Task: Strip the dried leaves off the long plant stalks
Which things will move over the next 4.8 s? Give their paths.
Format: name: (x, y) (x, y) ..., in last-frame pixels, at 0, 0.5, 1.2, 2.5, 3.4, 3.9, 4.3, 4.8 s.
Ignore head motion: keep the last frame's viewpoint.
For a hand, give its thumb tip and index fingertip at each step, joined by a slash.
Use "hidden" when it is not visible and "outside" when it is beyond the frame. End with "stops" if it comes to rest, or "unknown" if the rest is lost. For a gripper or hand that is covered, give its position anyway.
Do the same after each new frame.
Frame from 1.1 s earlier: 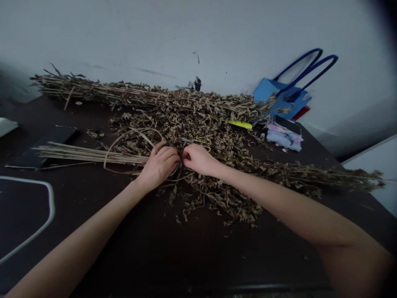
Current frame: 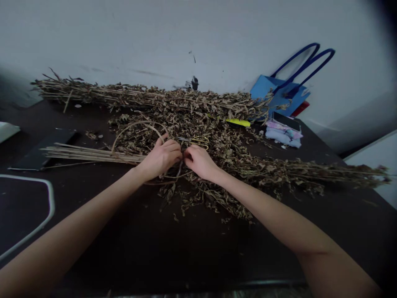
bundle of dried leafy stalks: (217, 165) (216, 164) (209, 165) (206, 165) stops
looped brown straw binding: (138, 142) (135, 147) (132, 144) (129, 147) stops

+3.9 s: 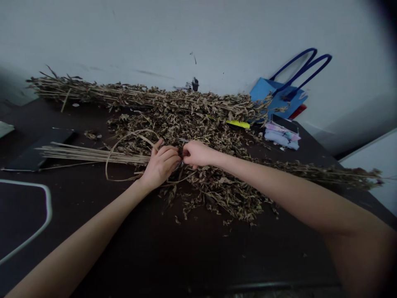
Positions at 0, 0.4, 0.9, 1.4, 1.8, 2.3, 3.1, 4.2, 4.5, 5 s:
bundle of dried leafy stalks: (210, 169) (209, 169) (209, 168) (209, 170) (211, 173) (221, 163) (225, 167) stops
white plastic tie strip: (182, 163) (182, 164) (182, 163) (181, 163) (180, 164) (182, 162) (187, 159) (181, 152) (181, 155) (184, 163)
looped brown straw binding: (132, 149) (132, 149) (132, 149) (132, 149) (132, 149) (132, 149) (137, 148) (138, 147) (133, 133) (140, 144)
left hand: (179, 161)/(182, 162) (178, 162)/(182, 163) (179, 162)/(181, 164) (179, 163)/(181, 164) (179, 162)/(181, 164) (179, 162)/(181, 163) (182, 160)/(183, 163) (181, 155)/(178, 154) (179, 153)/(184, 143) (180, 161)/(183, 163)
right hand: (186, 163)/(186, 164) (188, 161)/(183, 162) (188, 162)/(184, 164) (188, 161)/(183, 163) (187, 160)/(183, 161) (188, 160)/(185, 161) (195, 159)/(192, 158) stops

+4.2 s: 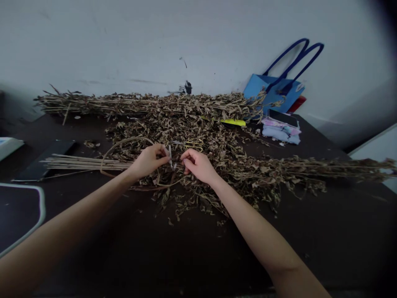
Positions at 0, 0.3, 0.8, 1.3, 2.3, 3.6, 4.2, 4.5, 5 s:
white plastic tie strip: (171, 156) (171, 159) (174, 166) hidden hidden (169, 155) (175, 150) (175, 149) (167, 151)
looped brown straw binding: (128, 153) (121, 141) (130, 151) (133, 149) (131, 151) (132, 151) (136, 147) stops
left hand: (170, 158)/(168, 158) (168, 157)/(172, 147) (169, 164)/(173, 166) (167, 166)/(176, 170) (171, 163)/(172, 168) (167, 166)/(168, 167) (174, 159)/(171, 161) (174, 158)/(172, 161) (170, 162)/(170, 163)
right hand: (186, 162)/(182, 162) (186, 162)/(182, 162) (185, 163)/(182, 162) (186, 162)/(182, 162) (189, 159)/(185, 159) (175, 157)/(173, 159) (177, 152)/(176, 155) (178, 152)/(176, 155) (181, 160)/(175, 159)

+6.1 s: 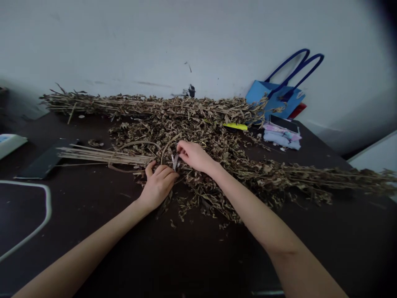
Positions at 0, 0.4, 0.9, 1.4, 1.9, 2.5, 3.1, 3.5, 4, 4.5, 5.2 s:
bundle of dried leafy stalks: (223, 167) (224, 168) (227, 164) (228, 166) (228, 167) (219, 167) (214, 168) (209, 168) stops
white plastic tie strip: (175, 161) (177, 157) (176, 164) (181, 159) (184, 144) (187, 123) (235, 130) (274, 176) hidden hidden hidden
left hand: (174, 177)/(180, 177) (170, 174)/(177, 172) (163, 173)/(167, 172) (165, 177)/(173, 174) (164, 168)/(176, 157) (164, 165)/(173, 158) (167, 171)/(172, 163) (164, 178)/(170, 173) (167, 180)/(173, 175) (167, 181)/(174, 172) (172, 190)/(178, 184)
right hand: (183, 155)/(178, 154) (186, 164)/(177, 155) (185, 159)/(180, 154) (186, 154)/(185, 159) (182, 160)/(179, 165) (200, 119)/(202, 120) (241, 131)/(239, 132) (293, 165)/(282, 168) unknown

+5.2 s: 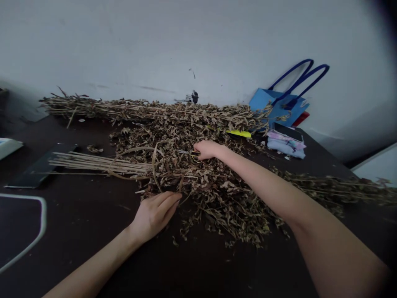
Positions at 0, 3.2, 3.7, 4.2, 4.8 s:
gold-handled scissors: (194, 153) (266, 159) stops
left hand: (175, 204)/(182, 197) (175, 204)/(181, 195) (176, 204)/(185, 197) (168, 194)/(174, 186) (161, 182)/(166, 173)

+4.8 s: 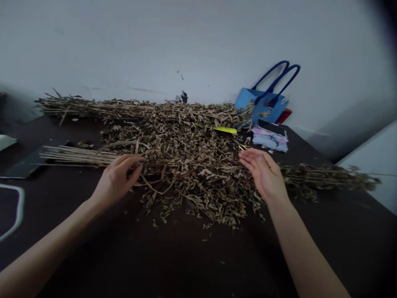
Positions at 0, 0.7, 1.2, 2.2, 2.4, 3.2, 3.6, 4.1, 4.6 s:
looped brown straw binding: (136, 155) (136, 155) (136, 155) (138, 162) (134, 155) (152, 134) (164, 120) (180, 190) (186, 204)
left hand: (142, 168)/(147, 160) (199, 228)/(182, 232) (175, 252)/outside (142, 182)/(147, 181) (123, 151)/(128, 149) unknown
right hand: (258, 157)/(248, 153) (278, 159)/(263, 159) (287, 163)/(263, 163) (287, 166)/(264, 169) (282, 167)/(260, 170) (273, 167)/(252, 173) (241, 177)/(222, 183) (208, 195)/(203, 187) (202, 202)/(196, 206)

